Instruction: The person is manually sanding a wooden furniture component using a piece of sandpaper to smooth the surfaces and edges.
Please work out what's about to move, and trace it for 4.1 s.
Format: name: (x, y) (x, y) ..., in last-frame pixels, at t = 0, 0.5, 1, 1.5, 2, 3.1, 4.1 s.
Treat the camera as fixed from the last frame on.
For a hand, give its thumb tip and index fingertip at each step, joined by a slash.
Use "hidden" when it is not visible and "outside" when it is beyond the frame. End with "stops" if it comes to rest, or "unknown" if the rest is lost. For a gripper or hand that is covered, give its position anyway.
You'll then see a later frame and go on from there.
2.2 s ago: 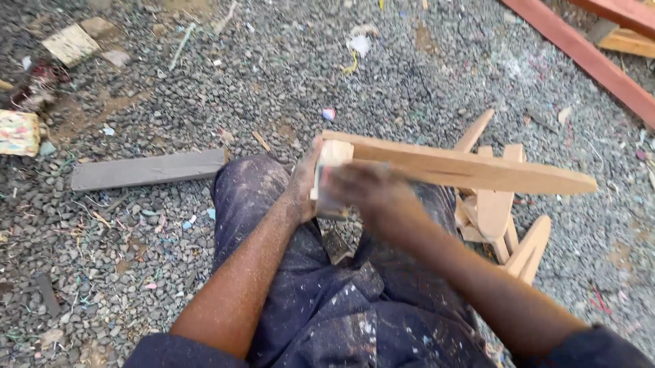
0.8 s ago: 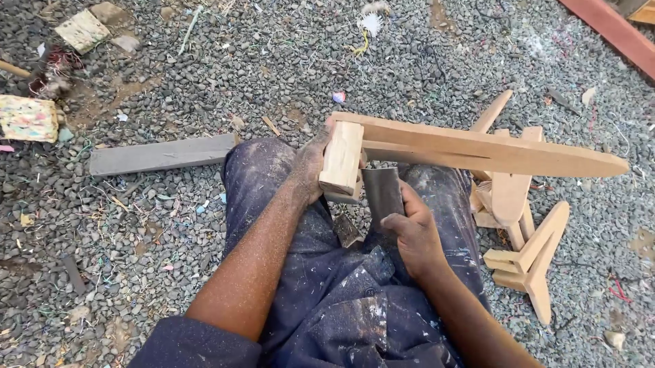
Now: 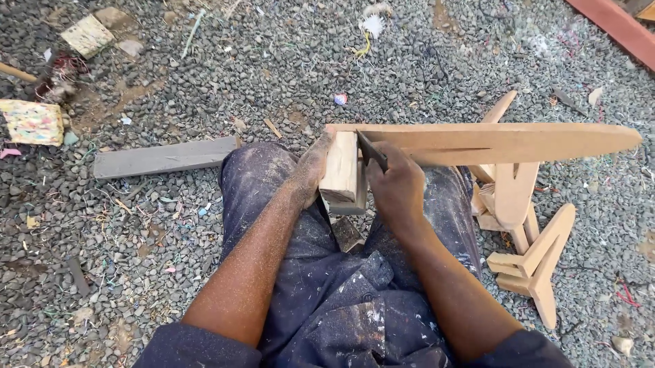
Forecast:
folded dark sandpaper: (372, 151) (374, 147) (372, 181) (349, 202) (348, 208) (347, 186) (350, 194)
left hand: (332, 128)/(338, 139) (336, 131)/(347, 138) (331, 131)/(334, 143) (331, 136)/(335, 143) (331, 138)/(339, 145) (333, 144)/(338, 161) (330, 142)/(337, 140)
right hand: (372, 159)/(370, 153) (379, 152)/(380, 147) (376, 163)/(372, 170) (348, 190)/(345, 184) (347, 190)/(348, 189) (342, 180)/(349, 185) (350, 182)/(356, 180)

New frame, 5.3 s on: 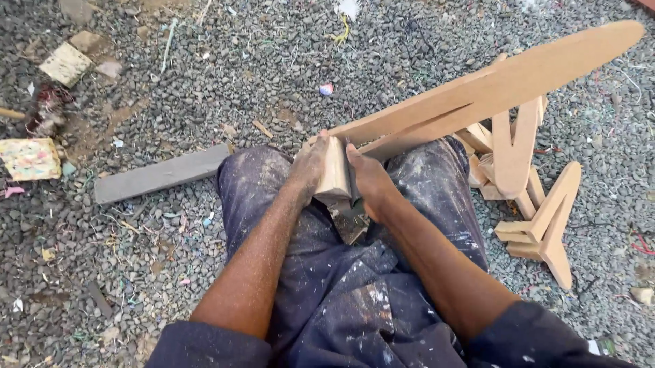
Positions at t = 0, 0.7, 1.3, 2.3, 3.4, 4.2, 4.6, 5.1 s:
slotted wooden furniture leg with two blocks: (450, 104) (458, 105) (454, 103) (438, 110) (415, 112) (418, 109) (411, 113) (405, 117)
folded dark sandpaper: (350, 172) (358, 184) (341, 203) (339, 163) stops
left hand: (330, 128)/(327, 147) (336, 123)/(344, 134) (343, 134)/(341, 144) (340, 133)/(342, 141) (332, 119)/(339, 136) (339, 125)/(340, 137) (339, 127)/(338, 138) (334, 129)/(337, 139)
right hand: (348, 144)/(335, 160) (356, 176)/(363, 169) (342, 213)/(338, 182) (340, 171)/(334, 149) (345, 170)/(340, 142) (343, 171)/(343, 143) (343, 172)/(342, 144) (342, 173)/(339, 146)

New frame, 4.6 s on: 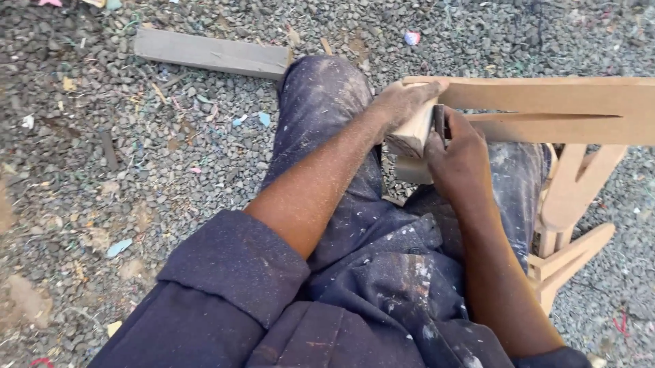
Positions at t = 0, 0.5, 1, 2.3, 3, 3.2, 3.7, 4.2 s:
slotted wooden furniture leg with two blocks: (532, 105) (525, 106) (532, 106) (539, 105) (553, 108) (551, 106) (552, 109) (551, 119)
folded dark sandpaper: (440, 124) (437, 126) (441, 125) (435, 143) (412, 180) (416, 191) (467, 156) (444, 149)
left hand: (448, 88)/(430, 101) (443, 87)/(430, 101) (443, 84)/(429, 102) (451, 85)/(439, 95) (441, 90)/(429, 97) (443, 92)/(430, 98) (426, 79)/(421, 90) (434, 79)/(430, 85)
right hand: (433, 137)/(441, 108) (431, 137)/(437, 108) (435, 141)/(442, 111) (436, 154)/(427, 147) (419, 176)/(413, 168) (424, 196)/(420, 183) (482, 148)/(479, 149) (432, 144)/(443, 112)

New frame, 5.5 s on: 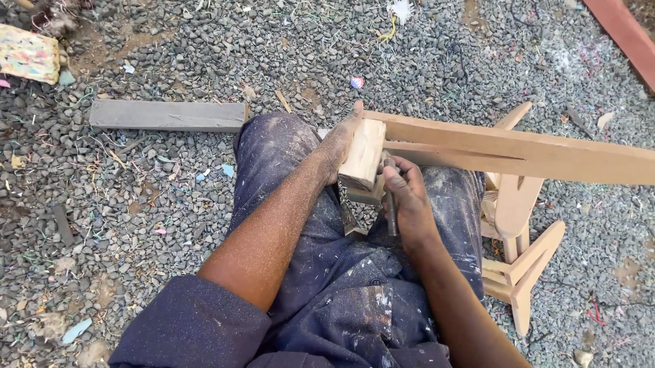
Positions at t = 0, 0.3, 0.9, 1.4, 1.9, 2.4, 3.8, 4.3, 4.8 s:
slotted wooden furniture leg with two blocks: (485, 146) (489, 152) (488, 155) (487, 146) (482, 167) (432, 154) (422, 180) (436, 171) (434, 173)
folded dark sandpaper: (391, 199) (393, 189) (382, 225) (409, 197) (416, 185) (461, 152) (444, 171) (462, 167) (453, 159)
left hand: (354, 103)/(374, 131) (364, 104)/(369, 136) (358, 108)/(367, 136) (368, 113)/(379, 120) (381, 133)/(381, 122) (389, 147)/(386, 130) (385, 155)/(394, 162) (403, 166)/(402, 168) (394, 163)/(397, 168)
right hand: (390, 168)/(390, 159) (378, 190)/(394, 137) (367, 247)/(375, 177) (384, 208)/(394, 166) (405, 187)/(413, 153) (431, 157)/(477, 104) (428, 169)/(444, 144) (465, 149)/(464, 150) (451, 138)/(456, 145)

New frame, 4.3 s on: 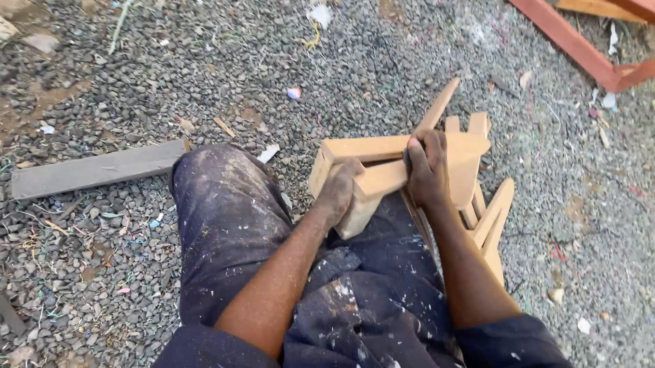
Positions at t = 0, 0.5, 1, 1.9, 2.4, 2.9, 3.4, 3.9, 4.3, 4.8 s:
slotted wooden furniture leg with two blocks: (391, 164) (389, 166) (416, 147) (410, 155) (415, 153) (414, 150) (420, 144) (425, 138) (399, 152) (378, 155)
folded dark sandpaper: (411, 158) (402, 151) (365, 176) (321, 185) (355, 177) (348, 167) (363, 154) (375, 149) (323, 178) (401, 153)
left hand: (359, 166)/(360, 167) (351, 165)/(355, 168) (362, 176)/(368, 175) (349, 157)/(345, 153) (355, 169)/(359, 173) (343, 173)/(350, 169) (343, 159)/(348, 159) (344, 160)/(348, 159) (341, 184)/(338, 177) (329, 140)/(357, 158)
right hand: (410, 141)/(410, 142) (396, 132)/(403, 137) (374, 148)/(374, 159) (323, 168)/(330, 165) (363, 151)/(361, 149) (358, 153)/(353, 150) (358, 133)/(361, 135) (371, 132)/(376, 143) (377, 138)/(378, 137) (390, 134)/(408, 138)

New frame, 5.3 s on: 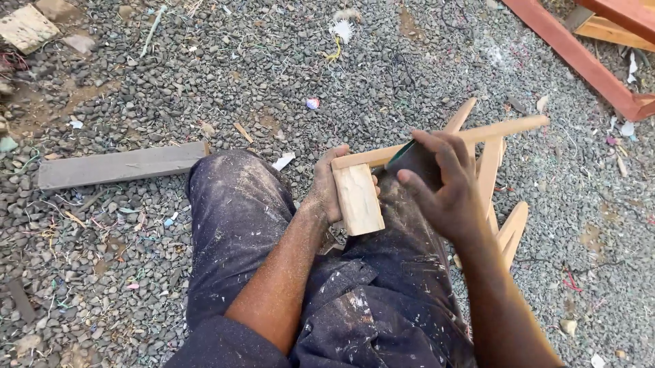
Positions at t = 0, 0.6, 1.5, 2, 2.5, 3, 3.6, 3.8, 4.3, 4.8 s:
slotted wooden furniture leg with two blocks: (384, 156) (457, 183) (403, 181) (439, 187) (445, 182) (469, 176) (417, 177) (439, 175) (445, 168) (398, 165)
folded dark sandpaper: (414, 164) (346, 154) (388, 146) (354, 162) (347, 155) (365, 143) (408, 155) (331, 149) (341, 152) (419, 163)
left hand: (343, 144)/(369, 164) (355, 155)/(369, 174) (361, 161)/(372, 174) (354, 159)/(366, 172) (357, 157)/(369, 172) (361, 149)/(381, 166) (361, 155)/(374, 175) (363, 156)/(377, 174) (355, 153)/(374, 173) (339, 133)/(368, 171)
right hand: (397, 173)/(416, 132) (335, 178)/(333, 131) (373, 142)/(375, 121) (341, 152)/(352, 132) (334, 141)/(350, 129) (353, 133)/(366, 122) (391, 131)/(406, 124) (332, 131)/(341, 119) (342, 142)/(348, 133) (410, 147)/(407, 134)

